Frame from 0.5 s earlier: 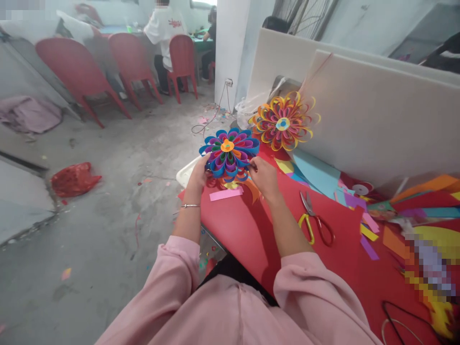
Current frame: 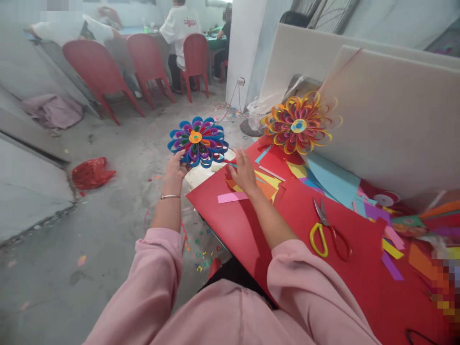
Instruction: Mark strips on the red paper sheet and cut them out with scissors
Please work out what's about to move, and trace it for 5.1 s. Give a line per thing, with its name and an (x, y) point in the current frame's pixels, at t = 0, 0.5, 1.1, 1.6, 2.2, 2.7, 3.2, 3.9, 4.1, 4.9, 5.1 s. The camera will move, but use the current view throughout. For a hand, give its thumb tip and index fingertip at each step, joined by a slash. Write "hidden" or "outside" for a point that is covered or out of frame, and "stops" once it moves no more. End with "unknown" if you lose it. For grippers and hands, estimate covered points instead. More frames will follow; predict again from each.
blue and purple paper flower: (198, 142) (201, 161) (205, 173) stops
stack of orange and yellow paper offcuts: (264, 186) (264, 186) (264, 186) (263, 185) (255, 180) (255, 182) (259, 170) (264, 169) stops
pink paper strip: (232, 197) (232, 197) (232, 197) (230, 200) (242, 199) (242, 199) (242, 199) (237, 195) (247, 184) stops
left hand: (186, 151)/(183, 151) (195, 164)/(195, 164) (198, 165)/(199, 164) (236, 185)/(235, 182) (246, 187)/(244, 181) (248, 186)/(243, 179) (246, 185)/(245, 175) (233, 173)/(241, 169) (236, 179)/(242, 177) (305, 216)/(314, 217) (313, 221)/(324, 221)
right hand: (232, 166)/(233, 152) (232, 174)/(237, 165) (229, 175)/(233, 165) (244, 177)/(242, 173) (258, 187)/(262, 174) (258, 189)/(264, 182) (264, 176)/(266, 163) (232, 214)/(231, 199) (239, 200)/(239, 187) (313, 224)/(312, 214) (325, 230)/(321, 219)

